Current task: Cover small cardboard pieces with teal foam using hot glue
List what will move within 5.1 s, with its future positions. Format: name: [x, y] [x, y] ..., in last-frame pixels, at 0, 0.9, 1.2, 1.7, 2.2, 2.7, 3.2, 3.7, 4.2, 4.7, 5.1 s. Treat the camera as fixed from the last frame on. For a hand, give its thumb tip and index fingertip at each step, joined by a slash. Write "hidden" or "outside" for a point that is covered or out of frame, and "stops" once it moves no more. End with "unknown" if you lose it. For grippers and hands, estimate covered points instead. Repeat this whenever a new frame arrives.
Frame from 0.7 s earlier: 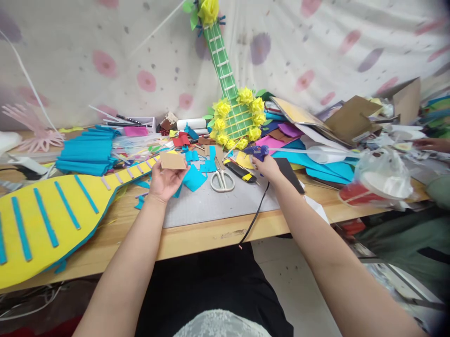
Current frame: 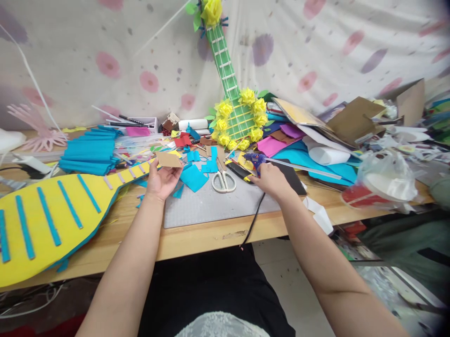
small brown cardboard piece: [169, 160] [184, 153] [207, 151] [201, 165] [196, 167] [196, 168] [196, 168] [195, 168] [196, 169] [197, 171] [191, 168]
teal foam piece: [194, 178] [194, 178] [193, 176] [191, 165] [190, 165] [192, 163] [194, 165] [199, 176] [201, 178] [199, 181] [197, 181]
left hand: [156, 156]/[171, 155] [164, 156]/[181, 157] [179, 169]/[176, 167] [184, 168]/[181, 168] [188, 166]/[183, 168] [188, 166]/[190, 165] [188, 167]/[189, 164] [188, 165]/[190, 163] [189, 168]/[189, 162] [192, 168]/[188, 166] [187, 166]/[183, 165]
right hand: [248, 176]/[256, 171] [181, 156]/[197, 138] [200, 155]/[215, 141] [198, 160]/[201, 154] [193, 159]/[200, 153] [193, 158]/[205, 154] [193, 157]/[207, 156] [193, 157]/[203, 158] [195, 160]/[202, 154] [195, 161]/[200, 161] [195, 169]/[199, 165]

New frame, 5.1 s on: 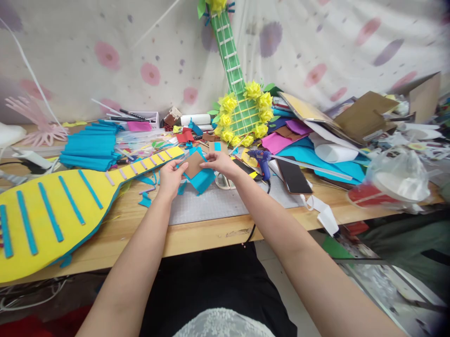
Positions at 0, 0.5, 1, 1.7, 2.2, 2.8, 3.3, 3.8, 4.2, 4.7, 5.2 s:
small brown cardboard piece: [194, 165] [193, 161] [193, 164] [193, 169] [190, 178] [186, 171] [186, 173] hidden hidden hidden hidden
teal foam piece: [201, 179] [201, 176] [202, 177] [203, 179] [204, 181] [198, 170] [194, 170] [193, 165] [194, 166] [189, 165] [190, 165]
left hand: [190, 162]/[186, 161] [196, 167]/[192, 162] [199, 170]/[194, 163] [196, 168]/[192, 165] [194, 167]/[193, 168] [186, 163]/[184, 163] [185, 157]/[189, 160] [192, 162]/[192, 160] [193, 162]/[195, 161] [187, 161]/[188, 157] [190, 163]/[184, 162]
right hand: [198, 165]/[202, 161] [199, 164]/[204, 160] [201, 166]/[206, 162] [197, 174]/[199, 169] [195, 167]/[197, 169] [195, 163]/[196, 160] [187, 162]/[186, 157] [203, 156]/[202, 147] [197, 158]/[200, 153] [193, 160]/[196, 154] [194, 162]/[199, 156]

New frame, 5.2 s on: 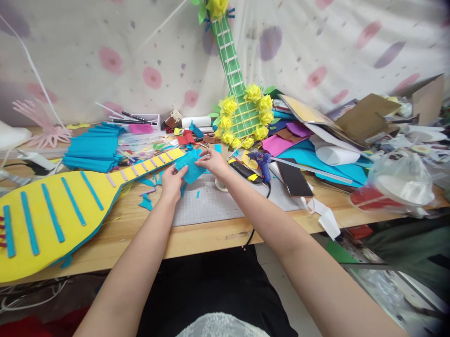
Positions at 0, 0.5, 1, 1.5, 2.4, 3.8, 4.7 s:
blue hot glue gun: [262, 162] [262, 162] [262, 162] [262, 162] [262, 162] [266, 153] [206, 150]
teal foam piece: [191, 167] [189, 164] [189, 166] [194, 169] [193, 159] [184, 158] [182, 159]
left hand: [190, 165]/[184, 164] [189, 164]/[185, 162] [176, 158]/[182, 161] [188, 173]/[191, 163] [191, 165]/[189, 167] [178, 166]/[182, 165] [182, 168]/[185, 163]
right hand: [194, 164]/[199, 158] [192, 164]/[199, 158] [192, 168]/[199, 161] [194, 163]/[200, 170] [200, 165]/[205, 163] [261, 157]/[263, 160] [200, 156]/[206, 162]

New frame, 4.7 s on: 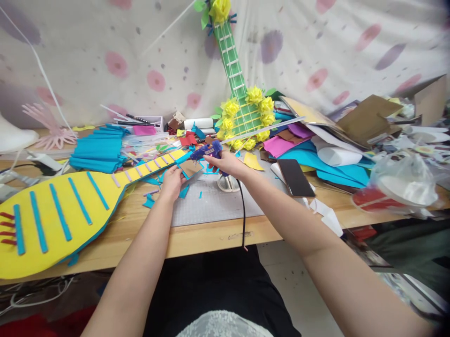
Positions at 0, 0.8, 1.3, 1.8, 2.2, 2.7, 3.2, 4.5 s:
blue hot glue gun: [209, 151] [199, 154] [201, 156] [204, 158] [206, 160] [211, 157] [217, 153] [215, 147]
right hand: [203, 157]/[209, 163] [193, 160]/[202, 163] [195, 163]/[205, 167] [198, 167]/[208, 170] [200, 168]/[211, 172] [207, 164]/[213, 163] [213, 161]/[219, 162] [211, 153]/[217, 155]

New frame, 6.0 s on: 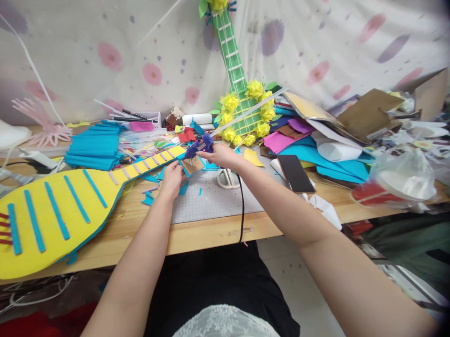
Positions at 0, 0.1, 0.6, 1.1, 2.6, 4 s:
blue hot glue gun: [201, 146] [200, 146] [207, 148] [219, 148] [210, 145] [263, 159]
teal foam piece: [185, 163] [185, 163] [185, 155] stops
right hand: [195, 153]/[205, 158] [194, 153]/[203, 157] [204, 155]/[209, 156] [215, 155]/[218, 156] [206, 153]/[212, 154] [258, 173]/[270, 165]

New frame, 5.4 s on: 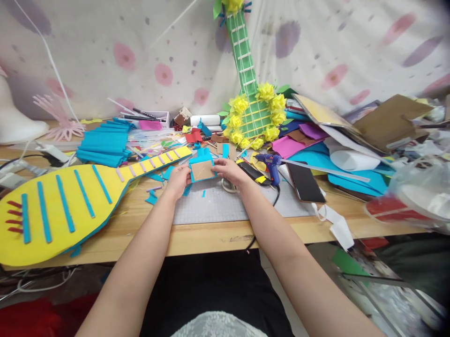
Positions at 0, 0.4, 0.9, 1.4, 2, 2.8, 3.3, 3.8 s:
small brown cardboard piece: [202, 170] [205, 173] [206, 178] [204, 182] [208, 181] hidden hidden hidden
teal foam piece: [201, 161] [204, 162] [203, 167] [198, 171] [199, 174] [196, 162] [200, 163] [201, 166]
left hand: [193, 171]/[194, 168] [194, 171]/[197, 164] [194, 169]/[196, 168] [199, 177]/[198, 176] [202, 175]/[201, 173] [188, 163]/[186, 162] [193, 164]/[191, 163] [197, 164]/[194, 164]
right hand: [211, 168]/[210, 164] [213, 170]/[211, 161] [214, 173]/[208, 163] [211, 174]/[202, 167] [210, 172]/[201, 163] [200, 158]/[203, 146] [205, 160]/[212, 154] [204, 160]/[212, 156]

